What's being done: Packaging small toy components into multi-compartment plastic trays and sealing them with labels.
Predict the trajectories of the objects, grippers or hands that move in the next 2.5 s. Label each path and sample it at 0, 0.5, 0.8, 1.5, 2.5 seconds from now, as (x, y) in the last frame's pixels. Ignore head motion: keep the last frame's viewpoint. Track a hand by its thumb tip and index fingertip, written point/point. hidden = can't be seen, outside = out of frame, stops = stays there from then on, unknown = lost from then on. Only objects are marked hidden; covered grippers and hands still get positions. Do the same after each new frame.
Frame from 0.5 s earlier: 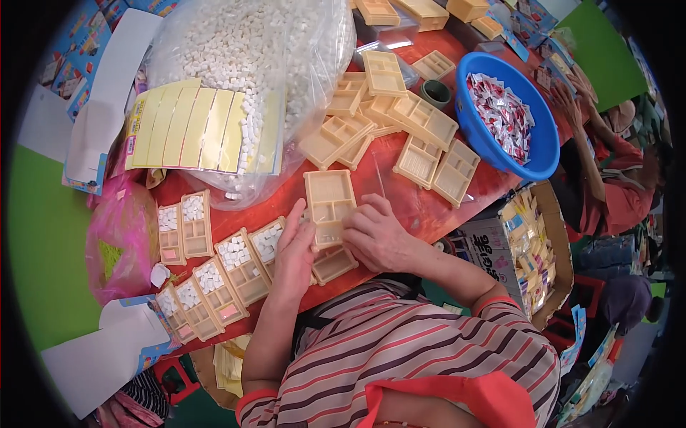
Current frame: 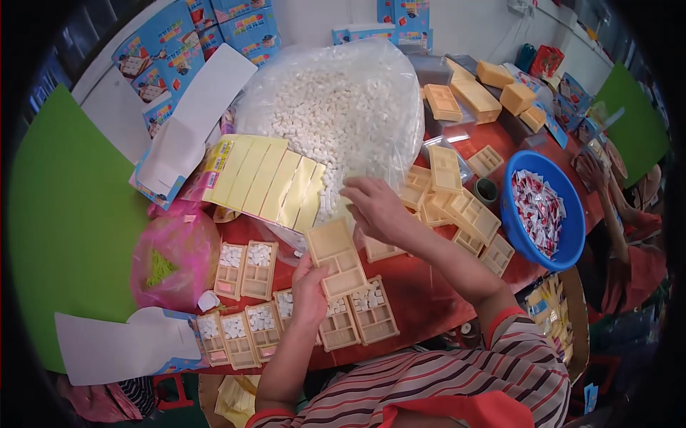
beige multi-compartment plastic tray: (337, 259) (321, 193) (331, 173) (332, 185) (341, 245)
handful of small white pieces: hidden hidden (324, 133) (326, 171) hidden
left hand: (327, 266)/(324, 243) (310, 196)/(308, 179) (323, 171)/(321, 160) (323, 186)/(321, 173) (335, 239)/(336, 210)
right hand: (351, 211)/(343, 192) (330, 150)/(326, 140) (324, 136)/(320, 135) (339, 145)/(335, 144) (333, 221)/(330, 198)

